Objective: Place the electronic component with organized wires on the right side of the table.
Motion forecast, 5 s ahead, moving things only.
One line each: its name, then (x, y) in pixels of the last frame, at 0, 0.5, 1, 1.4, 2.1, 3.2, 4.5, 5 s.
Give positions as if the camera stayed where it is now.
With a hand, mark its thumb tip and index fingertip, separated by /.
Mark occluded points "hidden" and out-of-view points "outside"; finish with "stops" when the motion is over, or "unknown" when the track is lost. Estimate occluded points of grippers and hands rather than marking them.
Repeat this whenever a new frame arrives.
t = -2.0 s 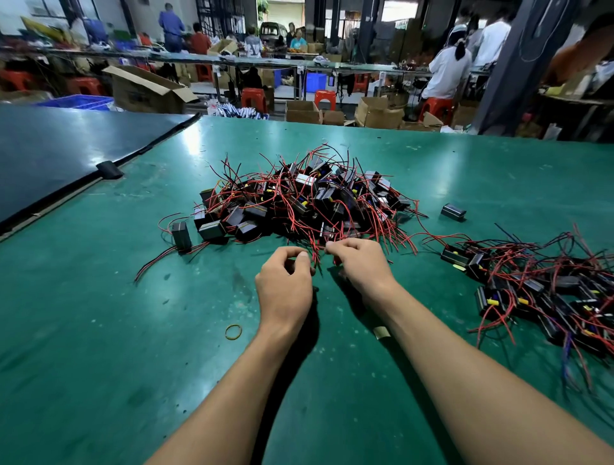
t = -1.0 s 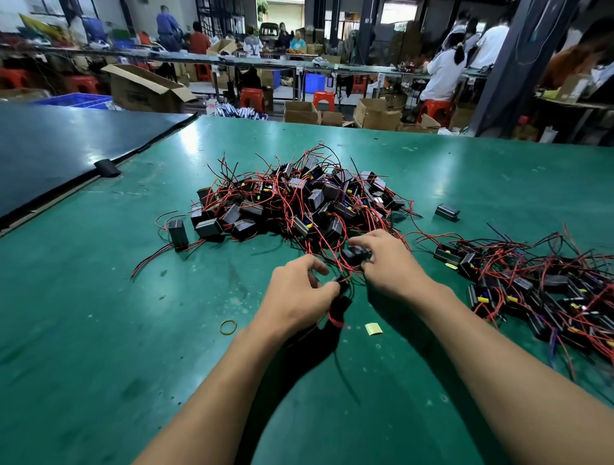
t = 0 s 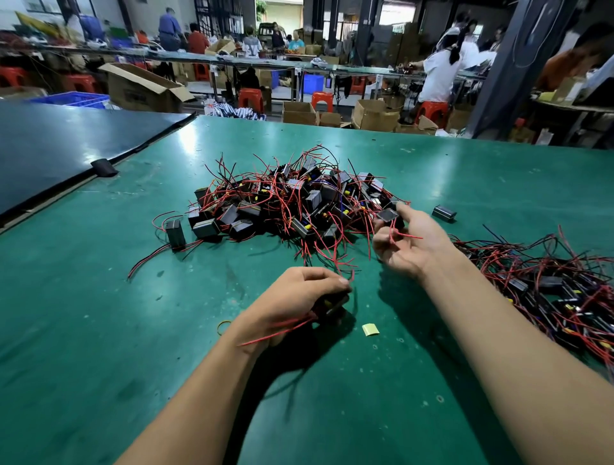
black component with red and black wires: (330, 304) (324, 302) (330, 311) (327, 313) hidden (335, 317) (324, 334) (335, 320)
black component with red and black wires: (390, 219) (377, 243) (388, 293) (391, 314) hidden (394, 319) hidden hidden
left hand: (351, 289)/(351, 294) (337, 282)/(341, 275) (343, 290)/(346, 279) (343, 280)/(346, 279) (344, 282)/(344, 286) (338, 267)/(346, 265) (356, 289)/(365, 284) (354, 326)/(344, 296)
right hand: (395, 202)/(385, 213) (380, 230)/(366, 238) (382, 271)/(375, 275) (383, 291)/(380, 299) (375, 290)/(373, 287) (386, 282)/(382, 278) (339, 302)/(366, 290) (371, 277)/(375, 288)

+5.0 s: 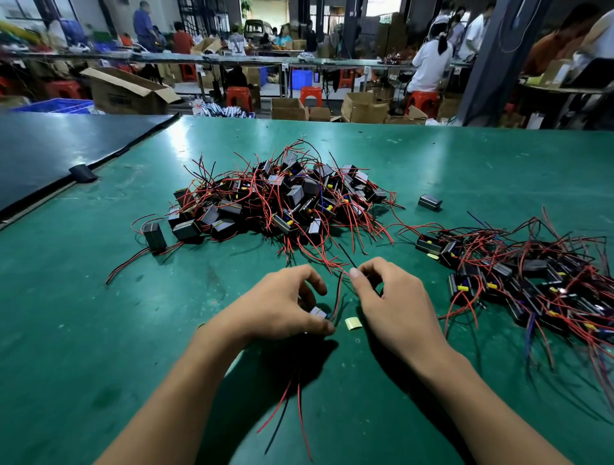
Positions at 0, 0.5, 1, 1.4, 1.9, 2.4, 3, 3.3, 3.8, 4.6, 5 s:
black component with red and black wires: (317, 315) (303, 314) (301, 309) (311, 300) (323, 292) (320, 291) (308, 316) (307, 317) stops
left hand: (335, 321)/(325, 291) (296, 293)/(315, 285) (291, 247)/(303, 247) (302, 255)/(316, 252) (343, 291)/(339, 285) (337, 288)/(339, 277) (326, 267)/(334, 257) (324, 261)/(333, 255) (329, 262)/(333, 256) (330, 256)/(331, 255) (328, 255)/(329, 257)
right hand: (353, 270)/(358, 281) (352, 275)/(356, 278) (315, 301)/(330, 282) (327, 293)/(341, 281) (356, 267)/(355, 273) (358, 265)/(355, 278) (347, 275)/(351, 296) (347, 277)/(351, 298) stops

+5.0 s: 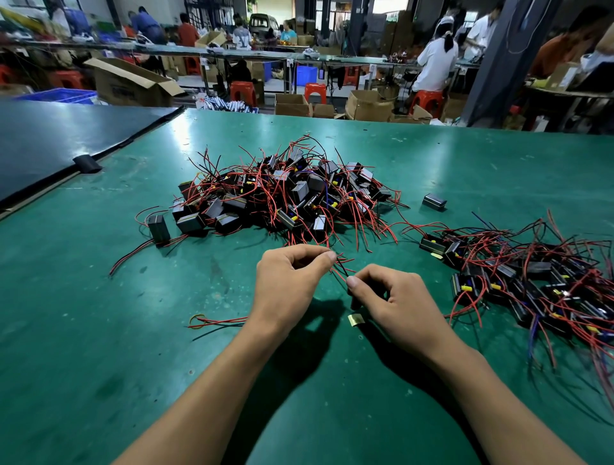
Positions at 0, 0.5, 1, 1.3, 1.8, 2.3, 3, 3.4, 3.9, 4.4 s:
black component with red and black wires: (307, 311) (308, 310) hidden hidden hidden hidden hidden hidden (300, 304) (294, 326)
yellow rubber band: (198, 321) (198, 321) (204, 302) (206, 302) (207, 295) (208, 294) (211, 290) stops
left hand: (333, 251)/(334, 254) (337, 256)/(339, 261) (349, 276)/(353, 275) (355, 282)/(356, 282) (349, 280)/(351, 280) (351, 283)/(354, 281) (347, 282)/(351, 281) (350, 283)/(353, 280) (322, 259)/(327, 269) (345, 305)/(342, 310)
right hand: (349, 279)/(352, 297) (351, 284)/(353, 297) (351, 268)/(357, 281) (357, 271)/(363, 291) (354, 288)/(348, 275) (354, 284)/(357, 289) (353, 288)/(353, 279) (355, 280)/(360, 290) (371, 271)/(364, 277) (348, 295)/(346, 289)

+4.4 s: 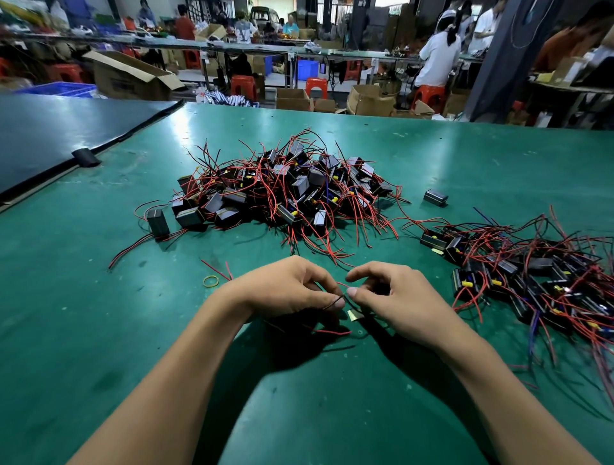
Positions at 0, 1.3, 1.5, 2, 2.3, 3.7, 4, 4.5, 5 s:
black component with red and black wires: (293, 319) (301, 317) (304, 314) (310, 304) (303, 299) (306, 309) stops
black component with red and black wires: (378, 290) (376, 299) (376, 300) (376, 298) (379, 297) (377, 303) (374, 301) (369, 299) (374, 305)
small yellow paper scrap: (354, 314) (354, 314) (354, 314) (354, 314) (354, 314) (354, 314) (354, 314) (354, 314) (393, 322)
left hand: (344, 299)/(340, 304) (330, 289)/(327, 291) (334, 286)/(329, 285) (333, 275)/(335, 277) (322, 270)/(326, 264) (327, 262)/(343, 262) (335, 263)/(341, 261) (338, 269)/(342, 262) (340, 273)/(338, 265)
right hand: (346, 289)/(345, 283) (355, 268)/(351, 274) (353, 271)/(349, 274) (358, 271)/(351, 270) (367, 265)/(360, 265) (353, 279)/(343, 269) (347, 272)/(346, 277) (347, 272)/(345, 277) (351, 282)/(353, 282)

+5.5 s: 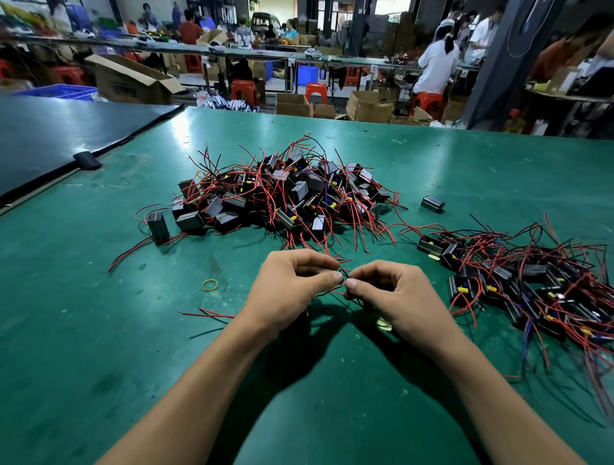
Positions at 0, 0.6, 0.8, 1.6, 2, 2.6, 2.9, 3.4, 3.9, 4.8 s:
left hand: (341, 278)/(338, 267) (342, 278)/(342, 273) (341, 272)/(341, 273) (349, 279)/(350, 277) (357, 283)/(353, 279) (347, 284)/(346, 283) (349, 286)/(348, 286) (349, 283)/(347, 279) stops
right hand: (347, 284)/(348, 284) (344, 286)/(344, 286) (349, 274)/(352, 257) (348, 268)/(353, 282) (355, 272)/(362, 293) (349, 291)/(347, 282) (349, 285)/(352, 284) (349, 283)/(356, 283) (352, 287)/(348, 276) (356, 284)/(350, 289)

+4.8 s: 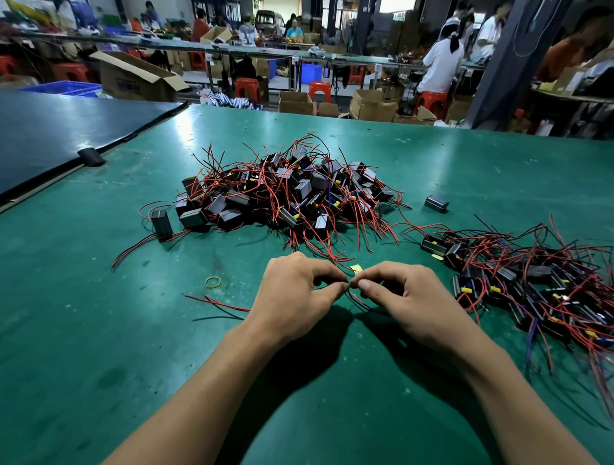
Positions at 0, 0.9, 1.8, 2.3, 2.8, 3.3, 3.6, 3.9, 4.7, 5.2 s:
black component with red and black wires: hidden hidden (287, 335) (292, 338) (295, 336) (295, 335) (298, 334) (298, 335) (289, 330) (287, 323)
black component with red and black wires: hidden hidden hidden (368, 316) (368, 315) (381, 315) (388, 309) (389, 307) (401, 327) (392, 315)
left hand: (349, 281)/(349, 276) (350, 283)/(351, 276) (344, 309)/(335, 314) (348, 326)/(347, 321) (345, 332)/(347, 323) (343, 314)/(345, 317) (339, 311)/(341, 315) (343, 317)/(343, 320) (330, 299)/(334, 298) (333, 282)/(334, 281)
right hand: (358, 283)/(353, 288) (352, 277)/(355, 288) (343, 298)/(338, 294) (351, 284)/(348, 285) (350, 283)/(347, 285) (351, 288)/(346, 274) (362, 334)/(344, 283) (358, 322)/(345, 289) (364, 307)/(350, 280) (362, 283)/(354, 281)

